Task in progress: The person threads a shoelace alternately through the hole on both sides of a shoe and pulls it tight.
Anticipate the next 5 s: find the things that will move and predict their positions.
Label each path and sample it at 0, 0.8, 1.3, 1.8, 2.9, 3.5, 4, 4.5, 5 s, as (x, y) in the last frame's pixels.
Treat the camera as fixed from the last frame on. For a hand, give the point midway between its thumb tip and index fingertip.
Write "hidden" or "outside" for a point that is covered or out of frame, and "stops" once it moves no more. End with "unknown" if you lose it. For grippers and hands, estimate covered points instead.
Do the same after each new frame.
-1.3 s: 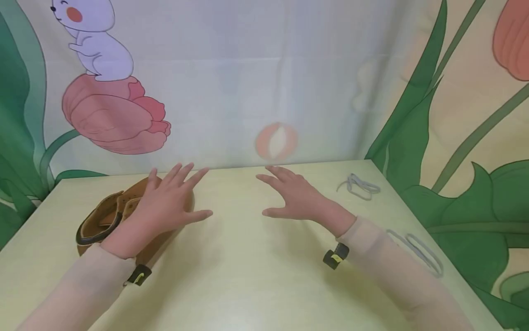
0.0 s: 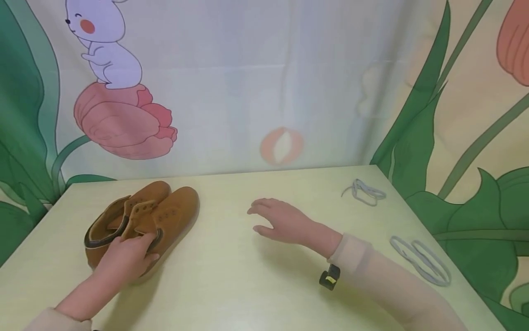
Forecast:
brown leather shoe: (164, 227) (177, 229) (195, 229) (219, 230) (251, 230) stops
gray shoelace: (422, 260) (422, 260) (422, 260) (422, 260) (422, 260) (422, 260) (404, 243) (394, 244) (376, 236)
left hand: (165, 240) (180, 240) (194, 240) (209, 239) (228, 235) (243, 224) stops
right hand: (248, 214) (248, 217) (254, 216) (259, 214) (302, 207) (367, 217) (390, 238) (379, 239) (349, 219)

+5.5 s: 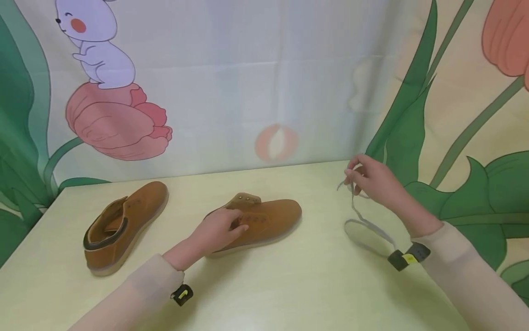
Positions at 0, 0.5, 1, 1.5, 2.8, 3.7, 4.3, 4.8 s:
gray shoelace: (365, 226) (336, 235) (299, 239) (303, 249) (279, 240) (268, 221) stops
left hand: (239, 221) (242, 214) (244, 211) (245, 211) (246, 214) (245, 217) (235, 189) (237, 193)
right hand: (331, 173) (287, 189) (268, 214) (265, 224) (257, 209) (291, 124) (289, 143) (260, 189)

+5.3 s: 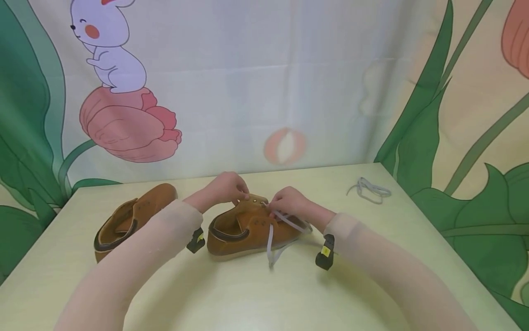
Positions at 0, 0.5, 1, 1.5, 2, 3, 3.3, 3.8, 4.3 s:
gray shoelace: (272, 227) (273, 228) (272, 226) (273, 227) (272, 222) (269, 216) (268, 217) (271, 228) (272, 234)
left hand: (244, 195) (244, 195) (245, 195) (245, 197) (244, 196) (239, 192) (244, 204) (249, 216) (249, 217)
right hand: (263, 206) (260, 202) (256, 196) (257, 199) (272, 144) (310, 127) (298, 157) (273, 217) (264, 222)

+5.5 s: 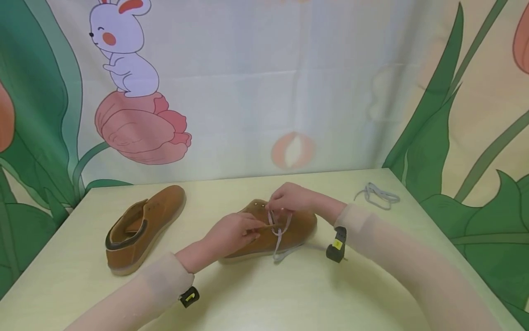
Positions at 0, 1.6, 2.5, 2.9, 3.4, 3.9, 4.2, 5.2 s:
gray shoelace: (279, 229) hidden (281, 227) (280, 226) (278, 224) (277, 224) (277, 224) (272, 214)
left hand: (257, 224) (249, 200) stops

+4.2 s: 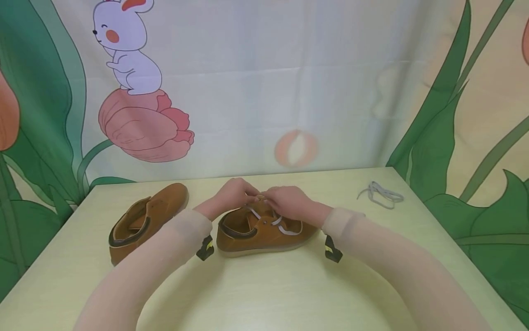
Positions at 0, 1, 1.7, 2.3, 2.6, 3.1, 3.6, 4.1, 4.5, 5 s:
gray shoelace: (279, 222) (274, 212) (279, 219) (278, 223) (266, 220) (268, 219) (273, 212) (269, 217) (268, 219) (267, 214)
left hand: (254, 196) (253, 195) (256, 217) (256, 217) (254, 217) (254, 220) (253, 219) (232, 203) (228, 208) (227, 208)
right hand: (257, 194) (257, 154) (262, 204) (260, 212) (260, 217) (257, 207) (266, 183) (258, 236) (243, 204) (236, 177)

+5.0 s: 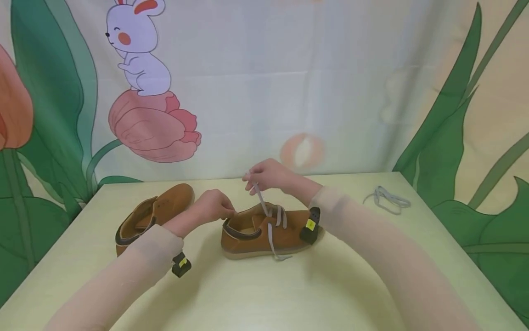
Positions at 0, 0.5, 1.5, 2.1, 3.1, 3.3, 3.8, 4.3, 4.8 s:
brown leather shoe: (271, 232) (271, 232) (271, 232) (271, 232) (271, 232) (271, 232) (272, 232) (274, 231) (296, 218)
gray shoelace: (272, 216) (278, 216) (275, 225) (275, 224) (274, 216) (275, 217) (276, 217) (278, 217) (302, 204)
left hand: (232, 210) (248, 199) (254, 198) (250, 203) (251, 202) (246, 204) (238, 219) (241, 218) (266, 212)
right hand: (242, 179) (263, 164) (264, 206) (256, 200) (262, 151) (269, 168) (274, 190) (304, 217) (317, 233)

